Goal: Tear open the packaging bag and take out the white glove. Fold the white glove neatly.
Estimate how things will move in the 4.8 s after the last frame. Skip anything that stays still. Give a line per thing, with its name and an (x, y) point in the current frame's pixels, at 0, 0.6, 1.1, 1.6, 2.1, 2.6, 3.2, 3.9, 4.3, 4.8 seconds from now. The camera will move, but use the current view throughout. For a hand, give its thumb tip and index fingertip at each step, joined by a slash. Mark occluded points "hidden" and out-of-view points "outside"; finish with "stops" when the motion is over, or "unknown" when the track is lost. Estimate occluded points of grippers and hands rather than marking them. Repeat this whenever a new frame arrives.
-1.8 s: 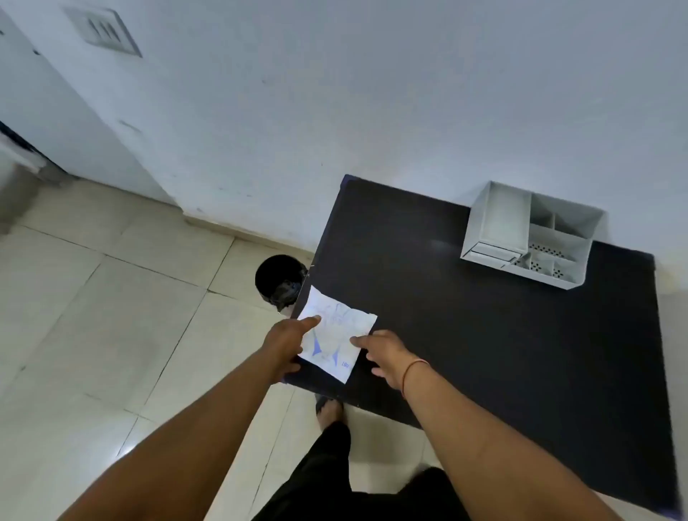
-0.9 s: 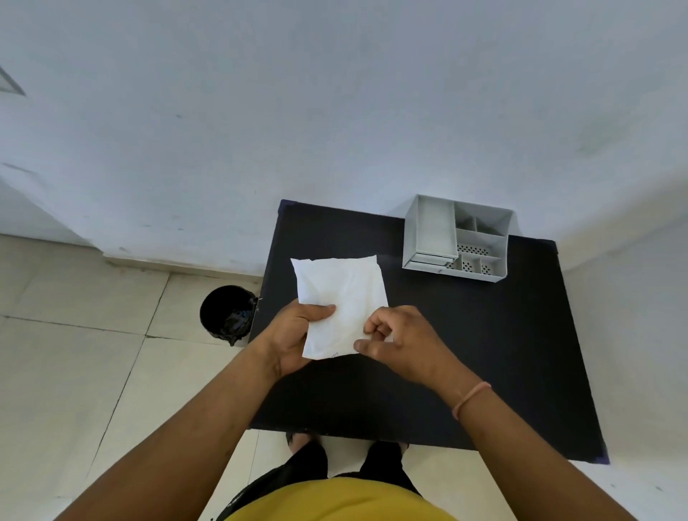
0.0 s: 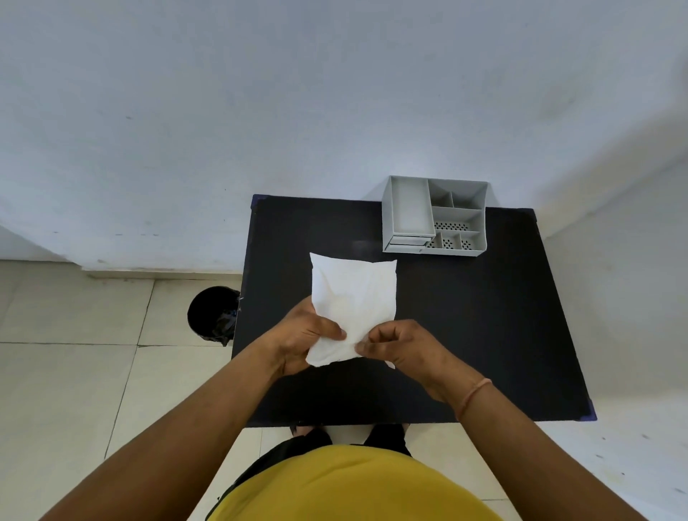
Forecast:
white packaging bag with blue print: (354, 304) (353, 297) (370, 332) (386, 333) (325, 357) (342, 332) (339, 354) (312, 340) (315, 348) (330, 341)
white glove: hidden hidden hidden hidden hidden hidden hidden (403, 338) (436, 316) (437, 335)
left hand: (348, 337)/(348, 300) (324, 281)/(343, 308) (371, 298)/(377, 286) (369, 317)/(379, 312) (348, 329)/(357, 312) (316, 341)/(326, 324) (315, 360)/(320, 342) (275, 319)/(286, 335) (299, 312)/(305, 315) (427, 324)/(425, 320)
right hand: (358, 346)/(364, 354) (379, 304)/(377, 300) (373, 307)/(382, 307) (412, 320)/(427, 303) (361, 361)/(355, 323) (381, 351)/(381, 347) (371, 362)/(357, 352) (428, 345)/(429, 334) (478, 337)/(477, 315) (464, 355)/(460, 329)

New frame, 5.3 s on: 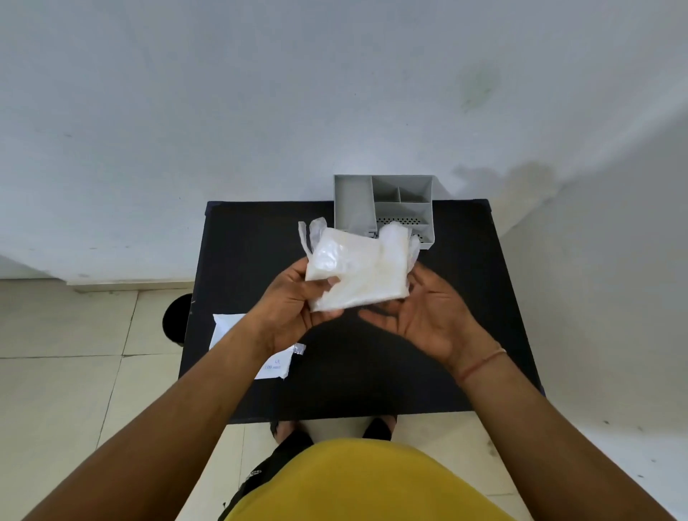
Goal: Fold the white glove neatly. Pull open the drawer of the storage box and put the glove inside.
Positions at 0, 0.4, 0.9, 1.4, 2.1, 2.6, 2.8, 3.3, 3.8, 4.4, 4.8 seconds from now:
white glove: (360, 267) (383, 281) (416, 297) (423, 308) (379, 276) (366, 284) (364, 279) (363, 273) (383, 284) (398, 285) (403, 284)
left hand: (336, 286)/(338, 263) (356, 270)/(355, 246) (394, 303)/(405, 289) (403, 294)/(412, 276) (371, 256)/(367, 250) (366, 260)/(363, 247) (361, 237)/(355, 227) (348, 259)/(351, 253) (376, 263)/(373, 265) (351, 238)/(355, 239) (352, 246)/(354, 256)
right hand: (405, 261)/(380, 262) (399, 282)/(395, 262) (432, 290)/(410, 269) (423, 295)/(424, 284) (390, 257)/(405, 244) (387, 236)/(357, 249) (373, 248)/(366, 247) (381, 260)/(383, 248) (390, 275)/(386, 266) (409, 276)/(403, 266) (413, 276)/(405, 266)

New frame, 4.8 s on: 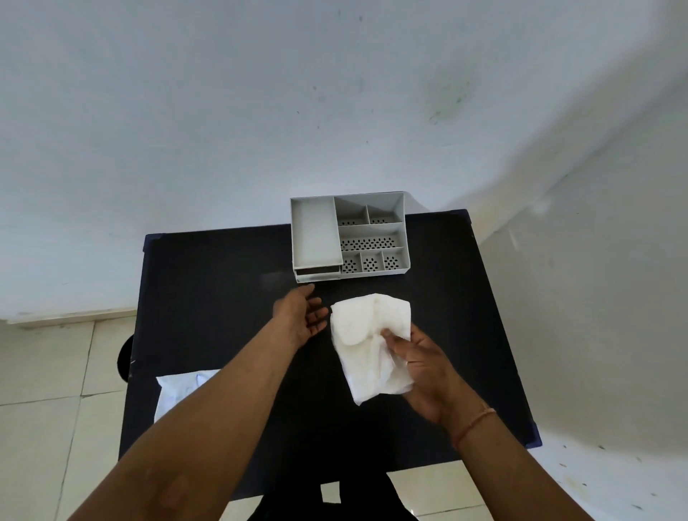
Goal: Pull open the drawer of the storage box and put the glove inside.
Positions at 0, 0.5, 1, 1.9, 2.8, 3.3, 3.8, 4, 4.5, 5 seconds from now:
white glove: (372, 345) (368, 344) (359, 342) (325, 300) (322, 292) stops
small grey storage box drawer: (318, 272) (320, 282) (320, 291) (304, 286) stops
left hand: (315, 286)/(318, 295) (314, 295)/(313, 292) (313, 325)/(314, 323) (312, 284)/(304, 275) (302, 288)/(303, 278) (319, 305)/(309, 269) (313, 290)/(311, 264) (313, 295)/(311, 265) (318, 306)/(309, 275) (320, 304)/(307, 276)
right hand: (383, 335)/(374, 320) (380, 333)/(371, 318) (368, 331)/(360, 317) (340, 297)/(341, 279) (331, 298)/(332, 291) (336, 280)/(336, 268) (339, 299)/(337, 275) (337, 300)/(336, 272) (341, 311)/(338, 300) (335, 305)/(328, 303)

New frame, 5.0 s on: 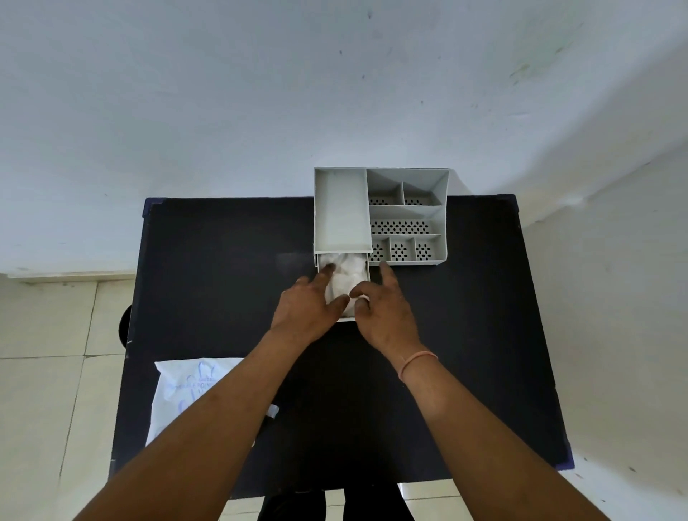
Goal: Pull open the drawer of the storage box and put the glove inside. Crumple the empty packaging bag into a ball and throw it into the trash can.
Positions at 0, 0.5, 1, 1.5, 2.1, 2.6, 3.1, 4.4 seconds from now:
white glove: (345, 279) (344, 284) (343, 278) (340, 272) (346, 264) (341, 259) hidden hidden
small grey storage box drawer: (344, 292) (344, 292) (345, 290) (347, 288) (348, 276) (346, 269) (345, 263) (343, 257)
left hand: (343, 297)/(329, 262) (331, 296)/(328, 263) (329, 287)/(326, 267) (349, 309)/(341, 266) (338, 285)/(345, 257) (335, 280)/(337, 263) (331, 266)/(328, 266) (231, 320)/(224, 315)
right hand: (362, 300)/(353, 296) (360, 299)/(356, 257) (363, 290)/(357, 256) (347, 287)/(348, 269) (374, 302)/(361, 278) (365, 297)/(350, 253) (371, 262)/(364, 255) (266, 322)/(268, 303)

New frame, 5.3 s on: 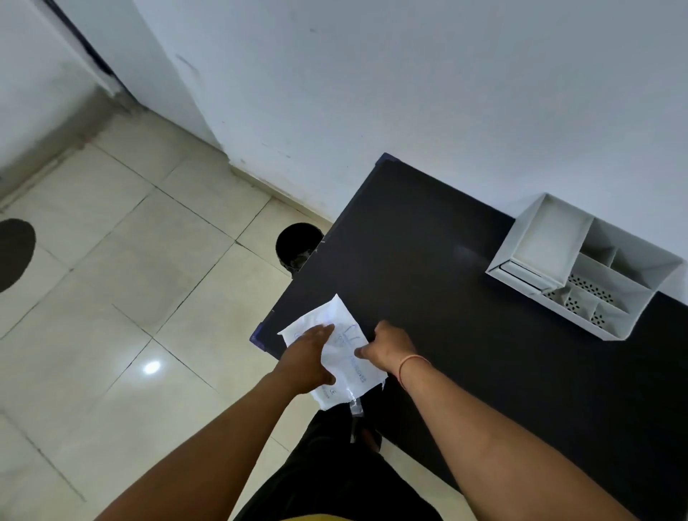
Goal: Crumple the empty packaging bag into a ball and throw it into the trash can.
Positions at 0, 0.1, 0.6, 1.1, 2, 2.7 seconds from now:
white packaging bag with blue print: (338, 352) (337, 355) (291, 398) outside (40, 12) (265, 183)
left hand: (337, 380)/(328, 325) (339, 387)/(330, 330) (313, 359)/(315, 339) (116, 269)/(119, 267) (167, 129)/(177, 110) (270, 193)/(266, 196)
right hand: (356, 352)/(371, 340) (353, 355)/(362, 355) (336, 305)/(311, 326) (88, 243)/(97, 230) (154, 103)/(163, 103) (283, 219)/(283, 215)

